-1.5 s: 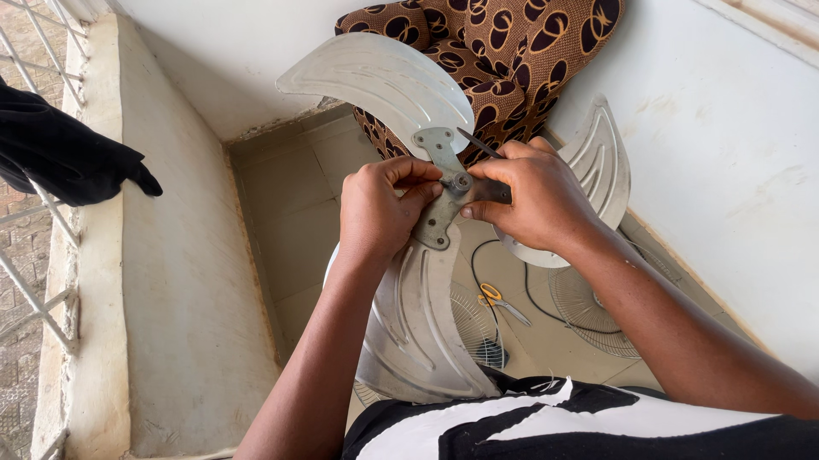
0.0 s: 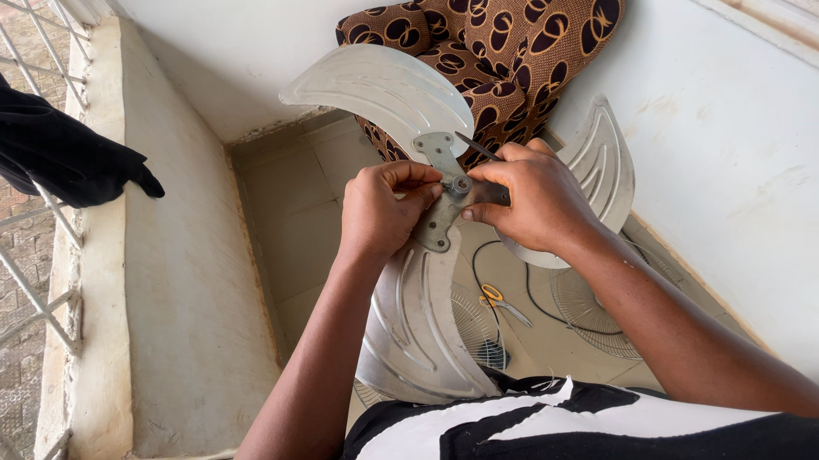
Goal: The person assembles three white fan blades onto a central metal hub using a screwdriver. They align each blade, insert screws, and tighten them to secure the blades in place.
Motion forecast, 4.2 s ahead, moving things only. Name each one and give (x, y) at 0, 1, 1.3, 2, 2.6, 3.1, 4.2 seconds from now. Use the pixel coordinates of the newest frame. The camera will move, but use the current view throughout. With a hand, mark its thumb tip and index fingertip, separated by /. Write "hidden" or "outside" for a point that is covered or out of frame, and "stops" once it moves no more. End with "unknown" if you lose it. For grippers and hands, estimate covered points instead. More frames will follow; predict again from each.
black screwdriver: (493, 156) (492, 154) (492, 154) (492, 153) (491, 152) (489, 152) (493, 135)
right hand: (467, 223)/(472, 181) (465, 221)/(472, 180) (465, 221)/(472, 180) (465, 220)/(472, 179) (464, 221)/(471, 175) (464, 221)/(471, 175) (463, 170)/(467, 168)

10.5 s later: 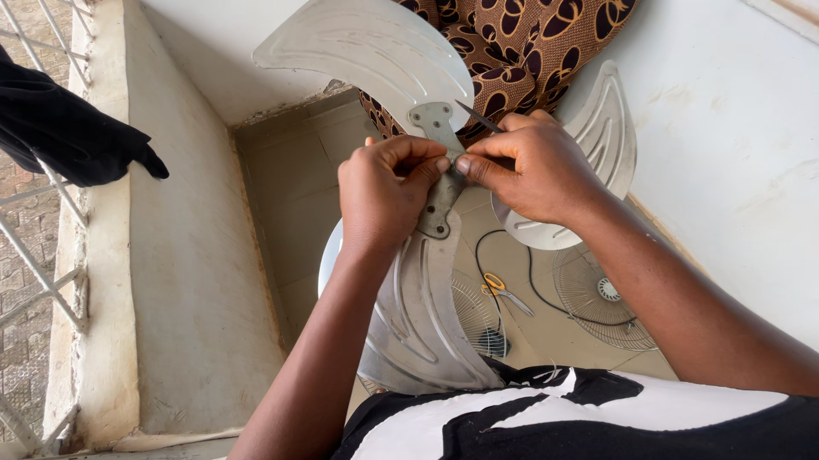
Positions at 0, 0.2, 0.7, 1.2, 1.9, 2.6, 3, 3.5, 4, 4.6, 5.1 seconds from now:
three-blade metal fan propeller: (452, 172) (451, 177) (449, 173) (451, 174) (494, 176) (463, 175) (434, 193) (432, 196) (443, 200) (439, 207) (430, 224)
black screwdriver: (494, 128) (494, 133) (493, 130) (497, 131) (548, 133) (507, 252) (485, 262) (495, 201) (500, 204) (515, 184) (461, 179)
small metal screw: hidden hidden (444, 164) hidden hidden hidden hidden hidden (446, 192) (465, 186) (455, 218)
left hand: (443, 159)/(437, 148) (437, 162)/(433, 152) (434, 164)/(421, 156) (441, 163)/(430, 149) (356, 166)/(356, 146) (470, 180)/(467, 177) (437, 196)/(437, 184) (442, 193)/(437, 181) (442, 199)/(443, 178) (434, 197)/(432, 195) (435, 170)/(412, 206)
right hand: (460, 169)/(468, 156) (461, 170)/(469, 159) (459, 173)/(466, 159) (455, 167)/(472, 169) (499, 157)/(517, 181) (472, 162)/(465, 188) (444, 188)/(448, 209) (441, 190)/(449, 188) (453, 194)/(455, 192) (469, 190)/(464, 173) (457, 230)/(449, 220)

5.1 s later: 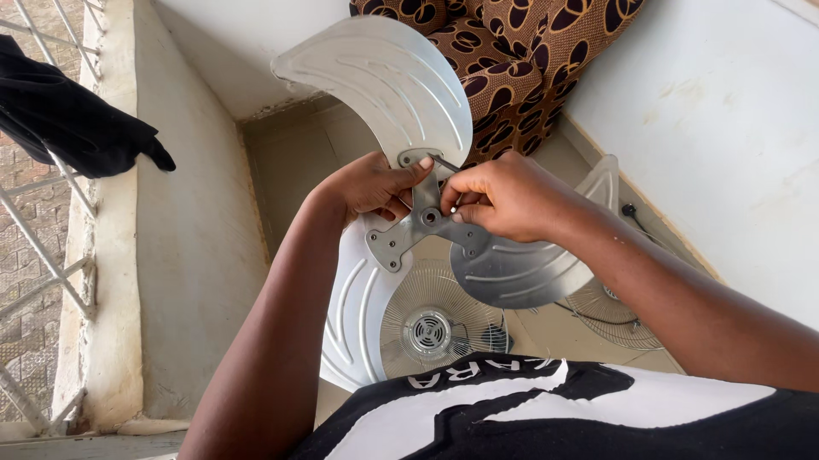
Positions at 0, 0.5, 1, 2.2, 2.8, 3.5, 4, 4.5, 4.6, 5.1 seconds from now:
three-blade metal fan propeller: (430, 216) (454, 165) (419, 171) (438, 168) stops
black screwdriver: (458, 170) (511, 155) (492, 151) (505, 160) (506, 160) (513, 167) (504, 166) (512, 166) stops
small metal screw: (453, 210) (474, 174) (450, 169) (454, 166) stops
left hand: (433, 162)/(412, 198) (433, 188)/(435, 228) (401, 173)/(428, 188) (422, 155)/(445, 182) (421, 155)/(448, 185) stops
right hand: (456, 221)/(448, 211) (473, 183)/(469, 175) (453, 177)/(449, 164) (458, 170)/(460, 156) (455, 172)/(460, 158) (461, 173)/(463, 162) (458, 171)/(457, 153) (463, 176)/(464, 152) (462, 174)/(465, 152) (461, 173)/(466, 160)

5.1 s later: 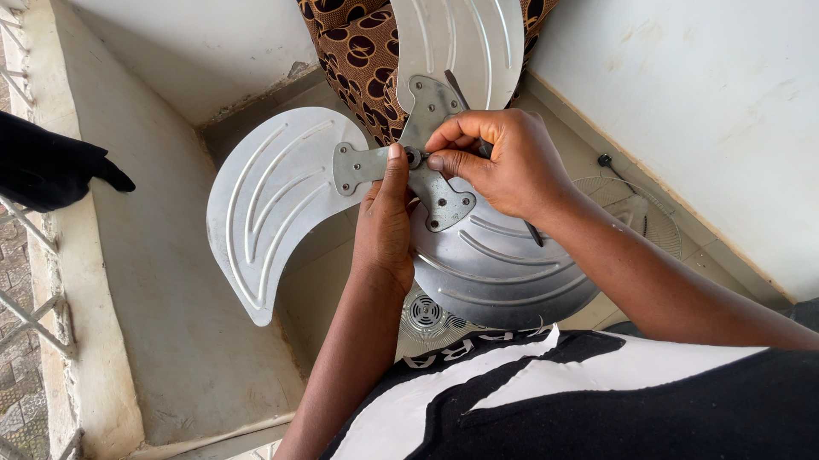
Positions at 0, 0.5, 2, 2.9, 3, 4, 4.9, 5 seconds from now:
black screwdriver: (486, 148) (484, 149) (477, 159) stops

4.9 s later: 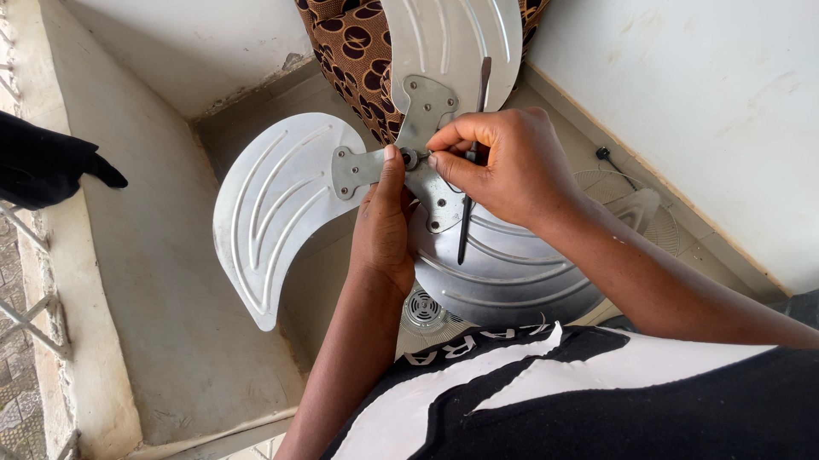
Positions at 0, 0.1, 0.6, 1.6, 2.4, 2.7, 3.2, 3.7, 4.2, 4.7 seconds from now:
three-blade metal fan propeller: (408, 158) (408, 159) (404, 159) (393, 154) (390, 153) (393, 152) (394, 151) (412, 142) (418, 144) (426, 152)
black screwdriver: (476, 156) (476, 155) (474, 157) (506, 144) (500, 138) (510, 128) (504, 138) (510, 141) (487, 134) (491, 138)
small metal screw: (427, 153) (426, 154) (426, 154) (416, 144) (413, 148) (415, 147) (420, 147) (433, 147) (447, 148) (457, 151)
left hand: (387, 150)/(421, 174) (386, 149)/(422, 175) (384, 152)/(424, 168) (411, 155)/(435, 176) (410, 156)/(418, 185) (418, 156)/(439, 181) (420, 156)/(441, 182) (432, 152)/(448, 180) (439, 164)/(447, 184) (409, 143)/(450, 150)
right hand: (435, 160)/(435, 145) (435, 158)/(434, 146) (441, 160)/(433, 141) (498, 160)/(482, 140) (495, 150)/(482, 133) (484, 157)/(477, 129) (484, 150)/(477, 138) (481, 165)/(475, 140) (451, 155)/(441, 129) (462, 164)/(459, 133)

